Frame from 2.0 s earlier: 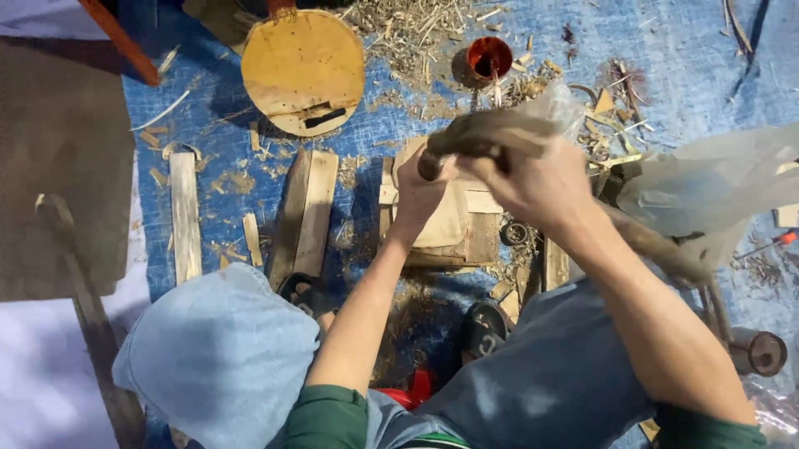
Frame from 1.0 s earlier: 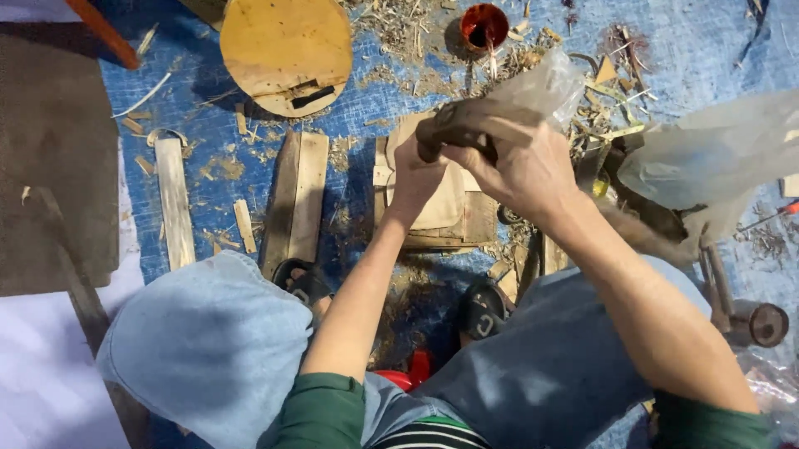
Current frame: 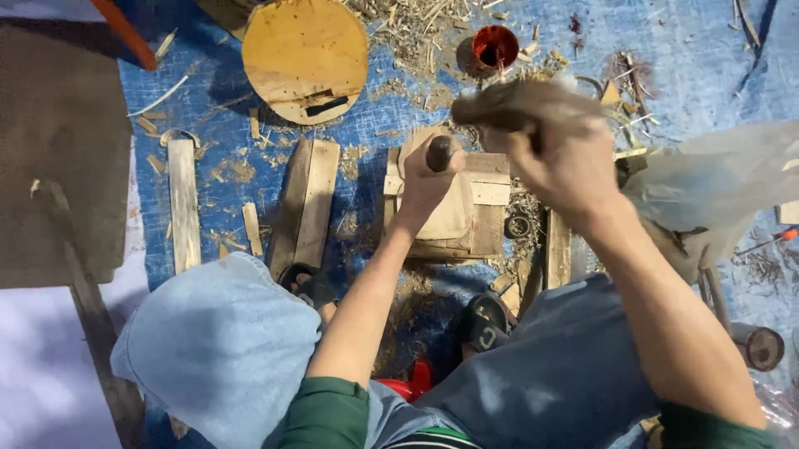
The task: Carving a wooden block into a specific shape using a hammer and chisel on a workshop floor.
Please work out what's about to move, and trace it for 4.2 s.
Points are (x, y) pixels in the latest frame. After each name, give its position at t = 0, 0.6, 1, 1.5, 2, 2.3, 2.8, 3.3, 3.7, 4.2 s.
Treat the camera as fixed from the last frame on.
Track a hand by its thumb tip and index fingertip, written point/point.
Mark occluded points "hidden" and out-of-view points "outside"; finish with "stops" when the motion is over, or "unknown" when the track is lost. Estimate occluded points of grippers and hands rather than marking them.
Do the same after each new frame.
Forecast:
claw hammer with wooden handle: (527, 110) (581, 97) (534, 106) (526, 127) (543, 110) (491, 142) (482, 145) (489, 152) (489, 159) (498, 149)
chisel with wooden handle: (439, 155) (441, 155) (441, 151) (444, 155) (446, 159) (441, 169) (430, 170) (436, 174) stops
left hand: (464, 153)/(455, 148) (467, 157)/(458, 148) (465, 157)/(458, 150) (467, 158)/(455, 144) (469, 161)/(461, 155) (470, 164)/(461, 156) (465, 169)/(444, 163) (436, 163)/(444, 141) (435, 160)/(448, 144) (450, 167)/(458, 158)
right hand: (504, 128)/(507, 114) (519, 129)/(517, 111) (504, 136)/(514, 123) (497, 146)/(507, 131) (506, 132)/(508, 112) (477, 163)/(489, 137) (469, 164)/(479, 147) (470, 172)/(477, 161) (471, 177)/(468, 159) (472, 169)/(474, 157)

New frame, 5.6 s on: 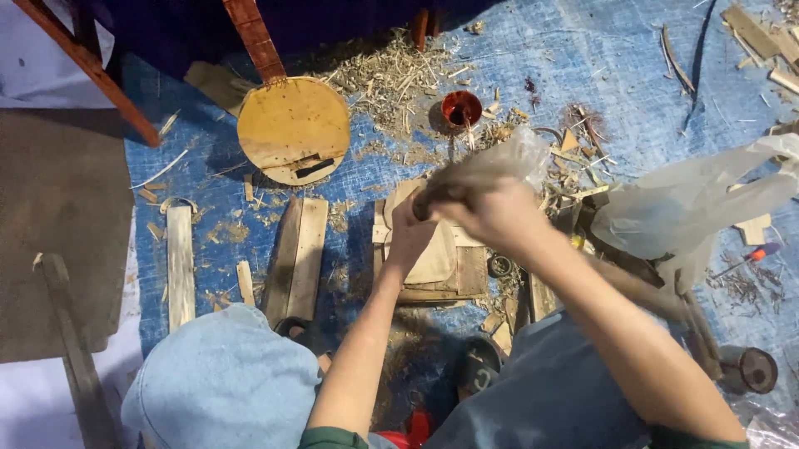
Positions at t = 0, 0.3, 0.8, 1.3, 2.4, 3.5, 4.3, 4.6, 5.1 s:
claw hammer with wooden handle: (464, 181) (515, 171) (535, 164) (549, 183) (495, 165) (510, 182) (530, 191) (509, 214) (495, 216)
chisel with wooden handle: (421, 210) (423, 206) (422, 204) (424, 206) (423, 204) (372, 205) (369, 236) (403, 250) (394, 257)
left hand: (446, 208)/(435, 199) (446, 206)/(437, 204) (447, 209)/(427, 193) (448, 211)/(435, 199) (442, 210)/(438, 201) (397, 198)/(387, 198) (382, 241)/(380, 243) (409, 256)/(395, 247) (401, 265)/(387, 252)
right hand: (448, 200)/(451, 185) (468, 187)/(469, 174) (459, 175)/(474, 165) (463, 190)/(474, 195) (461, 190)/(472, 165) (475, 200)/(489, 183) (492, 197)/(509, 195) (480, 226)/(491, 227) (468, 217)/(475, 226)

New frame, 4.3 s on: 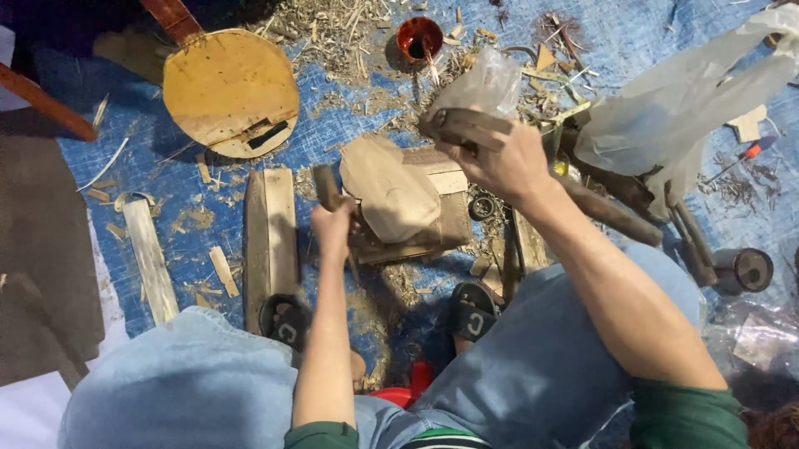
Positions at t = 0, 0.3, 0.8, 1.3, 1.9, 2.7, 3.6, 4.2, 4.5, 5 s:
claw hammer with wooden handle: (462, 128) (461, 154) (455, 156) (452, 153) (443, 155) stops
chisel with wooden handle: (332, 200) (372, 207) (364, 216) (346, 214) (352, 241) (320, 221) (300, 221) (322, 228) (319, 213) (298, 219)
flat shaped wooden board: (388, 188) (388, 186) (388, 187) (389, 185) (380, 184) (373, 163) (355, 157) (374, 156) (368, 171) (381, 201)
left hand: (348, 202)/(346, 205) (379, 213)/(364, 205) (373, 223)/(357, 212) (362, 223)/(355, 221) (371, 218)/(362, 219) (361, 224)/(346, 237) (351, 219)/(328, 218) (366, 227)/(347, 228) (352, 224)/(340, 223) (326, 214)/(298, 212)
right hand: (444, 136)/(464, 131) (445, 169)/(458, 168) (435, 160)/(447, 167) (438, 166)/(460, 169) (415, 186)/(427, 174) (372, 188)/(416, 163) (395, 187)/(413, 163) (382, 188)/(415, 163) (381, 193)/(404, 178) (414, 208)/(424, 199)

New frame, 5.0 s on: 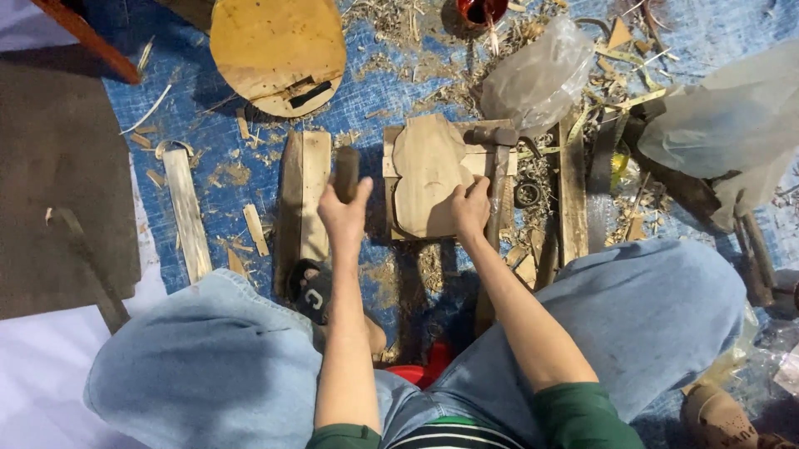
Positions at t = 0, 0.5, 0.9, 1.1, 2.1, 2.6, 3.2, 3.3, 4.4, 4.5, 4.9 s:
claw hammer with wooden handle: (502, 140) (495, 137) (492, 135) (493, 136) (490, 138) (496, 139) (518, 101) (526, 82) (481, 136) (493, 130) (486, 121)
chisel with wooden handle: (346, 182) (340, 181) (361, 173) (364, 172) (377, 167) (406, 170) (411, 161) (415, 159) (422, 167) stops
left hand: (375, 181)/(346, 175) (371, 152)/(359, 169) (389, 146)/(378, 165) (391, 146)/(380, 165) (410, 147)/(395, 157) (442, 157)/(425, 165) (449, 148)/(426, 157) (446, 149)/(427, 156) (449, 160)/(442, 160) (447, 159)/(439, 160) (447, 157)/(436, 156)
right hand: (460, 186)/(472, 178) (492, 176)/(489, 163) (498, 180)/(495, 171) (498, 182)/(493, 173) (492, 186)/(495, 176) (475, 192)/(492, 183) (492, 157)/(505, 137) (509, 130)/(507, 123) (479, 157)/(502, 154) (487, 152)/(512, 161) (480, 148)/(519, 163)

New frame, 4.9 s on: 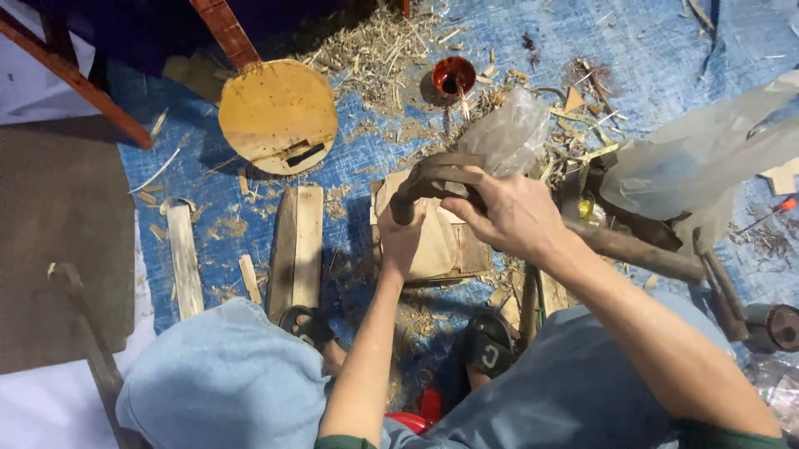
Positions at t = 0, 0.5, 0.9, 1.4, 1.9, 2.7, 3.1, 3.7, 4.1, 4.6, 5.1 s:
claw hammer with wooden handle: (443, 177) (437, 181) (435, 183) (431, 169) (428, 178) (512, 131) (461, 152) (504, 145) (462, 153) (496, 133) (449, 164)
chisel with wooden handle: (402, 212) (396, 209) (403, 208) (397, 208) (397, 206) (402, 202) (405, 199) (403, 198) (406, 194) (406, 196) (398, 181)
left hand: (426, 204)/(416, 203) (422, 203)/(415, 205) (426, 199)/(420, 203) (423, 197)/(416, 198) (421, 203)/(414, 198) (430, 199)/(414, 195) (432, 200)/(415, 188) (429, 194)/(415, 188) (428, 194)/(416, 188) (430, 196)/(416, 188) (422, 191)/(413, 182)
right hand: (449, 196)/(485, 208) (443, 195)/(465, 194) (438, 198)/(470, 208) (441, 194)/(462, 195) (438, 199)/(442, 187) (459, 173)/(472, 185) (443, 185)/(455, 195) (458, 186)/(463, 179) (445, 178)/(457, 176) (472, 177)/(476, 161) (441, 182)/(475, 198)

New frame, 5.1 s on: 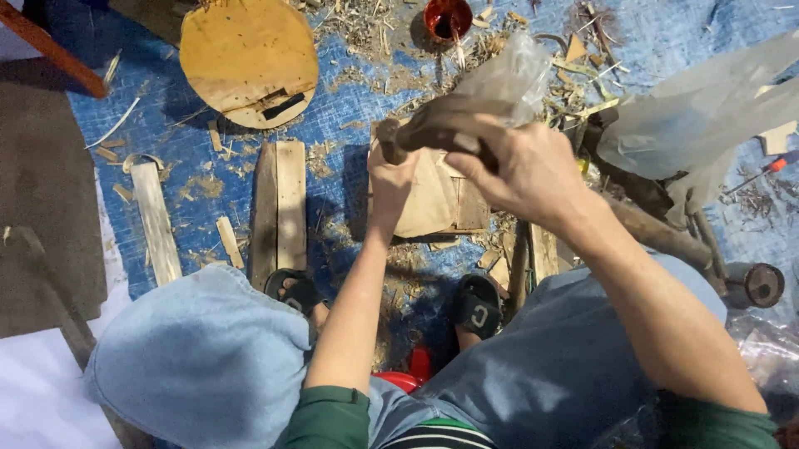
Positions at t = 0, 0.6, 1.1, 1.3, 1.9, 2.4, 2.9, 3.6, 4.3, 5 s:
claw hammer with wooden handle: (452, 125) (472, 124) (567, 60) (441, 130) (451, 127) (444, 140) (485, 107) (486, 131) (451, 139) (504, 156)
chisel with wooden handle: (392, 143) (380, 134) (407, 156) (409, 165) (412, 162) (385, 174) (358, 186) (349, 200) (322, 220) (296, 228)
flat shaped wooden board: (421, 187) (421, 187) (421, 187) (421, 187) (421, 187) (421, 187) (411, 192) (409, 199) (383, 226) (365, 217)
left hand: (418, 154)/(408, 144) (410, 138)/(404, 143) (434, 158)/(421, 147) (435, 160)/(426, 149) (439, 157)/(429, 148) (417, 174)/(405, 169) (372, 196)/(355, 195) (371, 204)/(367, 205) (346, 230)/(344, 229) (319, 234)/(317, 234)
right hand: (443, 145)/(480, 163) (460, 146)/(507, 153) (522, 109)/(507, 102) (445, 145)/(480, 160) (442, 147)/(498, 175) (427, 163)/(467, 176) (467, 126)/(507, 159) (471, 148)/(494, 146) (439, 152)/(476, 160) (503, 175)/(516, 165)

